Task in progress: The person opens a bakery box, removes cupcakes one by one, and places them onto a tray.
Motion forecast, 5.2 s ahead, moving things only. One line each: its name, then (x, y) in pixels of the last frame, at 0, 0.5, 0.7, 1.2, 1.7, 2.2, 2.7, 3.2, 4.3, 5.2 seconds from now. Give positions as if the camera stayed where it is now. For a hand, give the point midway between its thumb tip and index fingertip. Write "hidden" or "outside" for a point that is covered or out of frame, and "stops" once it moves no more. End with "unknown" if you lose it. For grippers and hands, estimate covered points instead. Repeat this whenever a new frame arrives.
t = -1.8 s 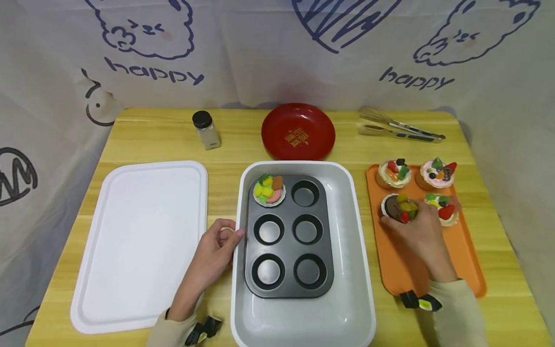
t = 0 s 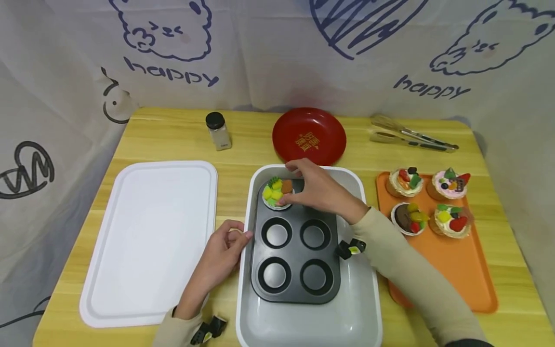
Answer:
cupcake with yellow, green and pink fruit toppings: (278, 194) (277, 194) (277, 193) (277, 192) (278, 191) (282, 185) (333, 189) (429, 217) (467, 261) (463, 259)
right hand: (281, 184) (272, 192) (273, 192) (274, 190) (274, 190) (279, 185) (327, 187) (418, 212) (454, 254) (450, 254)

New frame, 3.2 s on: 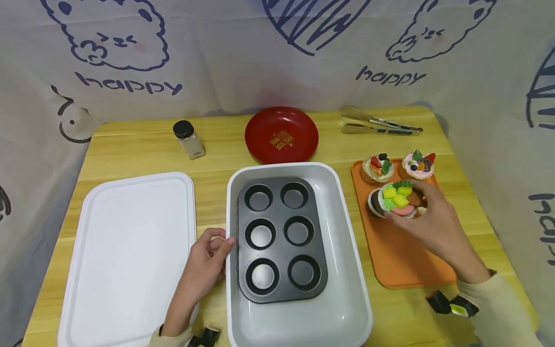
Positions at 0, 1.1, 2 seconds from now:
cupcake with yellow, green and pink fruit toppings: (400, 200) (439, 238) (435, 237)
right hand: (389, 197) (428, 233) (424, 233)

